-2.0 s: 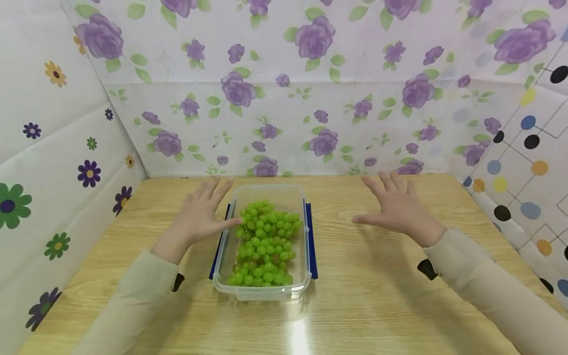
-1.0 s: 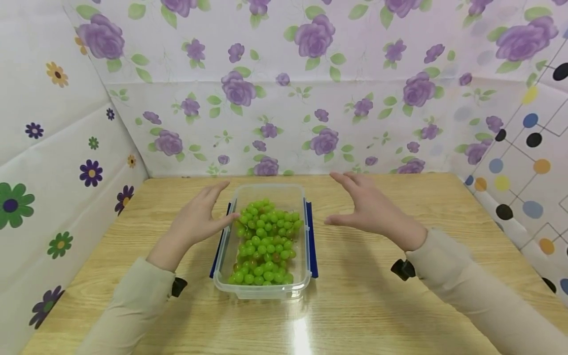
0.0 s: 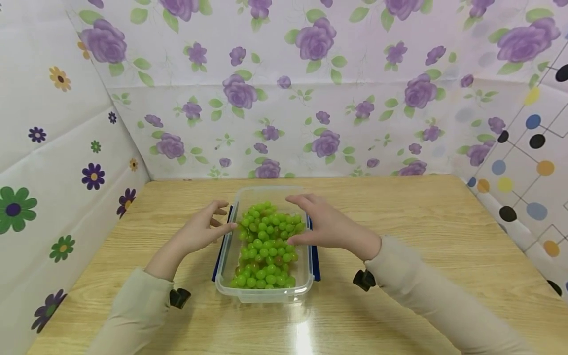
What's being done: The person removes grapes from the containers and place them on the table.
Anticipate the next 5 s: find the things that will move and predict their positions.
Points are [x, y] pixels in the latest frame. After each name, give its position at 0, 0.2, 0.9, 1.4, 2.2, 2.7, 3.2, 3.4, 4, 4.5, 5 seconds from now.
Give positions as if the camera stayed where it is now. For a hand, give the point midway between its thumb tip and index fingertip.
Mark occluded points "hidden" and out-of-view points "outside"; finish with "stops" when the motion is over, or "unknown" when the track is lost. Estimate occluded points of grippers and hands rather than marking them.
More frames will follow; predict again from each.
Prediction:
right hand: [284, 218] [276, 224] [260, 235] [256, 248] [257, 251] [257, 251] [258, 251] [259, 251] [265, 252] stops

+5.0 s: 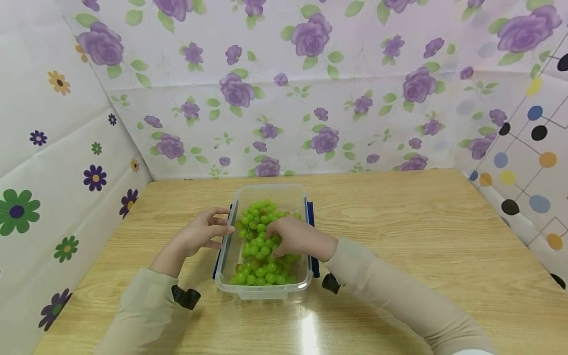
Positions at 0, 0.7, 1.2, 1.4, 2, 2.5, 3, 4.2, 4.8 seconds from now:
bunch of green grapes: [266, 249] [266, 245] [268, 238] [269, 232] [274, 219] [290, 207] [305, 198] [345, 180] [349, 185]
right hand: [267, 246] [268, 243] [270, 236] [272, 231] [281, 219] [295, 207] [309, 200] [345, 184] [350, 186]

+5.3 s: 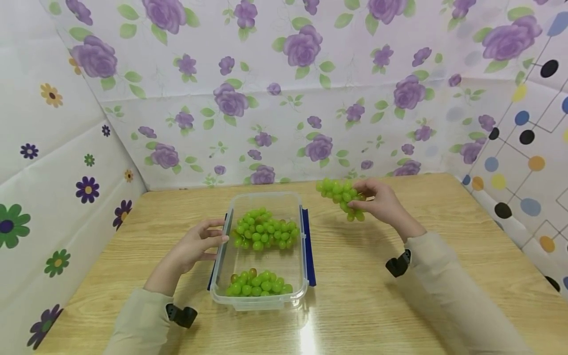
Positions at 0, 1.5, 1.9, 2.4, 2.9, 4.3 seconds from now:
bunch of green grapes: [343, 196] [341, 212] stops
right hand: [345, 196] [340, 205] [339, 207] [341, 209] [342, 211] [346, 208]

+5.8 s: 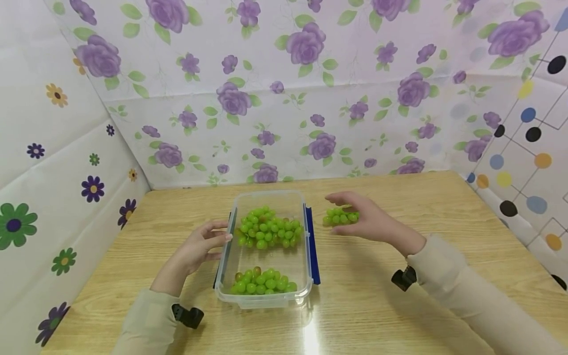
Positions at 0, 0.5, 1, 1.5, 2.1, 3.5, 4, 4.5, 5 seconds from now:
right hand: [324, 213] [307, 219] [287, 229] [266, 241] [253, 252] [250, 275] [253, 279] stops

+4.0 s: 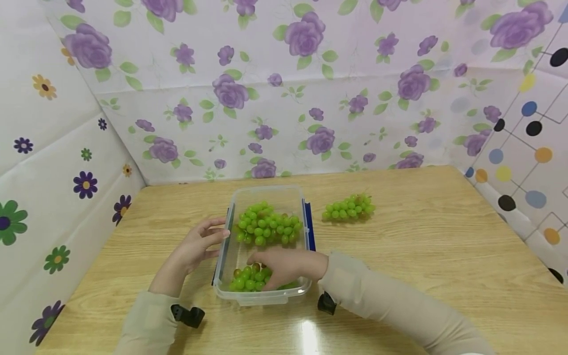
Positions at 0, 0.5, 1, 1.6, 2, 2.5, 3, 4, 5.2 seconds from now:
bunch of green grapes: [259, 279] [260, 279] [260, 279] [260, 280] [260, 281] [260, 281] [261, 278] [255, 274] [258, 261]
right hand: [251, 276] [252, 277] [253, 276] [254, 277] [254, 278] [254, 277] [253, 272] [250, 265] [255, 251]

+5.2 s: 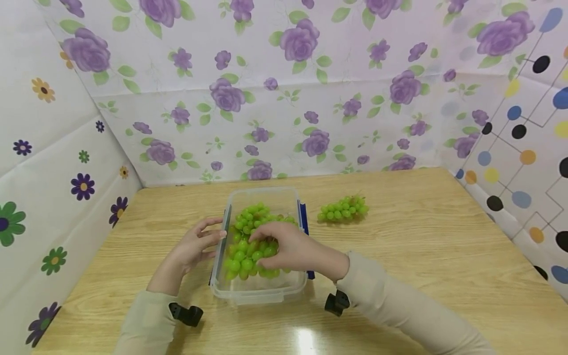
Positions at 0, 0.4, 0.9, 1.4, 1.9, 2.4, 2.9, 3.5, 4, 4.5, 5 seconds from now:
bunch of green grapes: [254, 259] [261, 250] [269, 242] [286, 232] [305, 227] [318, 223] [325, 222] [337, 223] [340, 227] [343, 230] [343, 231]
right hand: [252, 251] [257, 242] [269, 233] [285, 223] [301, 218] [313, 215] [322, 213] [333, 216] [337, 218] [339, 221] [339, 222]

